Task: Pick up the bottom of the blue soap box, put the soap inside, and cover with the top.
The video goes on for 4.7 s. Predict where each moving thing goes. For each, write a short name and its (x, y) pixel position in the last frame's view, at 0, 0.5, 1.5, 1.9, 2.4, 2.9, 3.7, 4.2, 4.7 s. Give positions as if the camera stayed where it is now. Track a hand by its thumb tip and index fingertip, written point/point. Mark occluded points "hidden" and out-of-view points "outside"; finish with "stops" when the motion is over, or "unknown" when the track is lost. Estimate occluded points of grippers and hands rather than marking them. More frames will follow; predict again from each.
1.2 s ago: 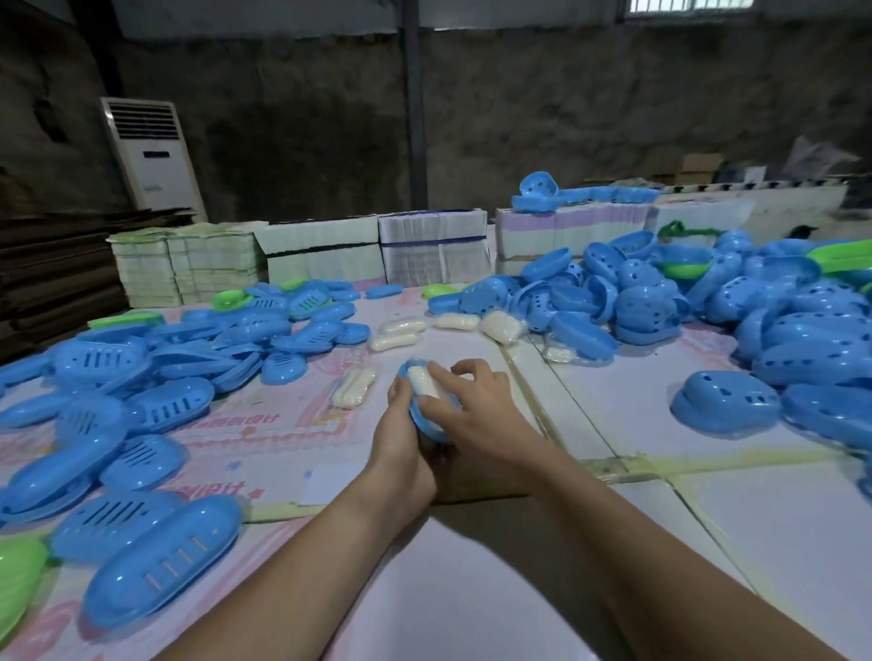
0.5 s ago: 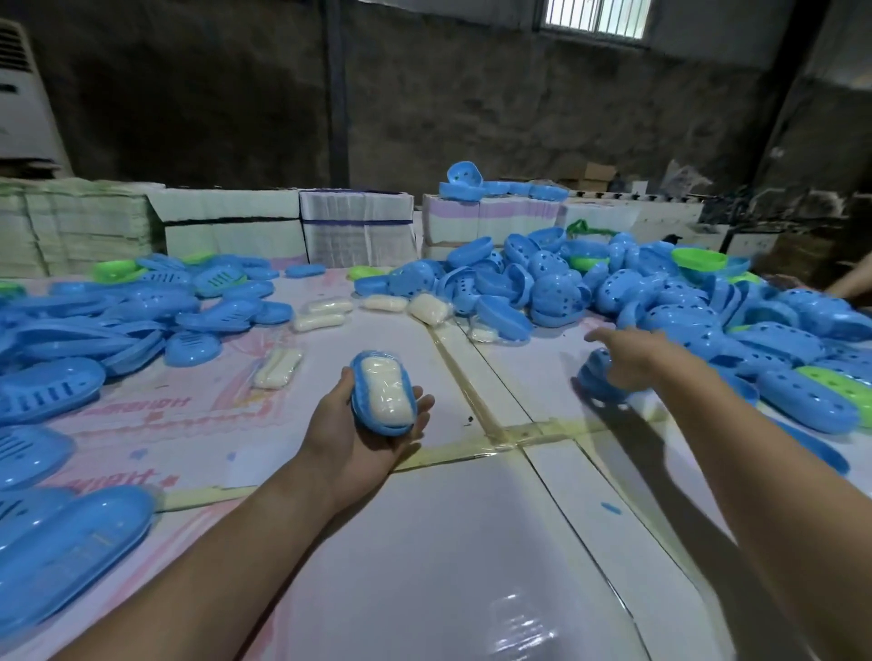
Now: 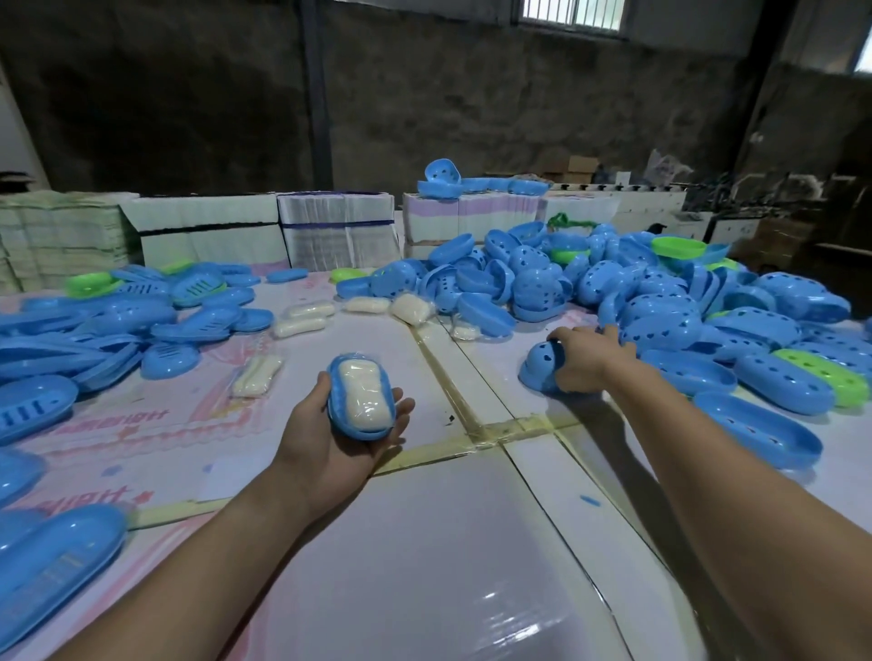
blue soap box bottom: (361, 399) (354, 394) (329, 402) (323, 406) (327, 404) (344, 411) (322, 400) (324, 393) (330, 391)
white soap bar: (364, 394) (356, 389) (339, 401) (333, 403) (335, 404) (350, 406) hidden hidden hidden
blue perforated soap box lid: (548, 373) (407, 334) (359, 368) (340, 374) (347, 371) (360, 375) (333, 395) (335, 389) (341, 386)
blue perforated soap box lid: (553, 363) (414, 326) (371, 359) (360, 364) (470, 344) (501, 362) stops
left hand: (328, 372)/(382, 389) (321, 363)/(370, 373) (324, 345)/(335, 345) (335, 350)/(344, 351) (329, 352)/(336, 360) (309, 349)/(364, 364) (280, 345)/(342, 365) (287, 343)/(330, 352) (302, 343)/(331, 347)
right hand: (564, 377)/(552, 344) (402, 334)/(415, 302) (362, 355)/(360, 332) (348, 359)/(351, 334) (440, 336)/(466, 303) (348, 361)/(348, 333) (320, 386)/(330, 343) (322, 377)/(330, 340) (331, 368)/(332, 353)

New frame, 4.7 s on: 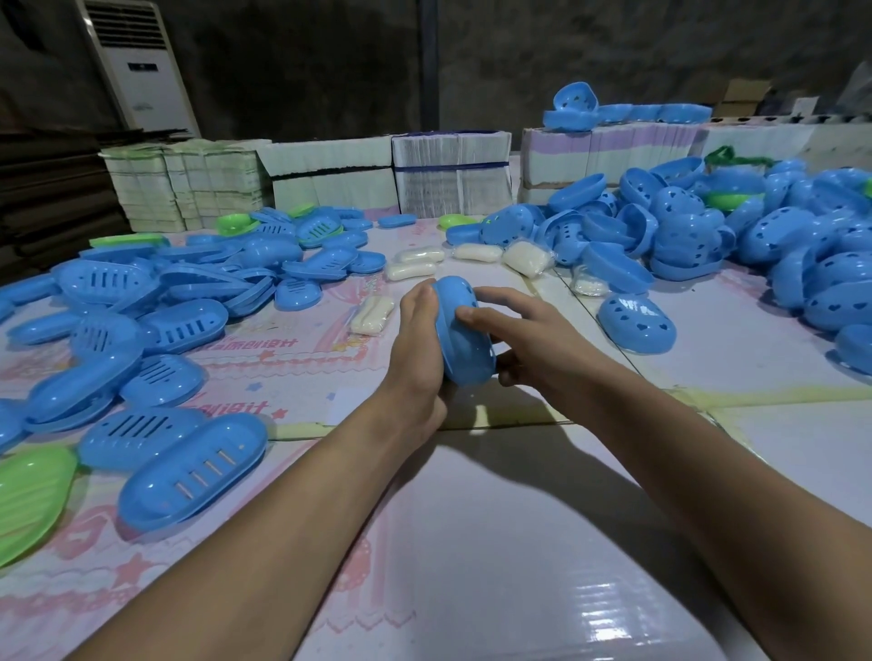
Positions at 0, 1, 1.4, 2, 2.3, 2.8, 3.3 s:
blue soap box bottom: (450, 335) (452, 334) (446, 334) (459, 335) (601, 323) outside outside
blue perforated soap box lid: (466, 330) (468, 328) (461, 330) (473, 332) (609, 317) outside outside
left hand: (423, 283)/(449, 290) (428, 286)/(450, 288) (420, 287)/(445, 290) (437, 273)/(480, 273) (444, 285)/(482, 279) (455, 305)/(502, 324) (447, 309)/(488, 331)
right hand: (455, 310)/(454, 295) (457, 307)/(465, 281) (451, 313)/(456, 280) (463, 325)/(473, 281) (594, 323)/(601, 266) outside outside

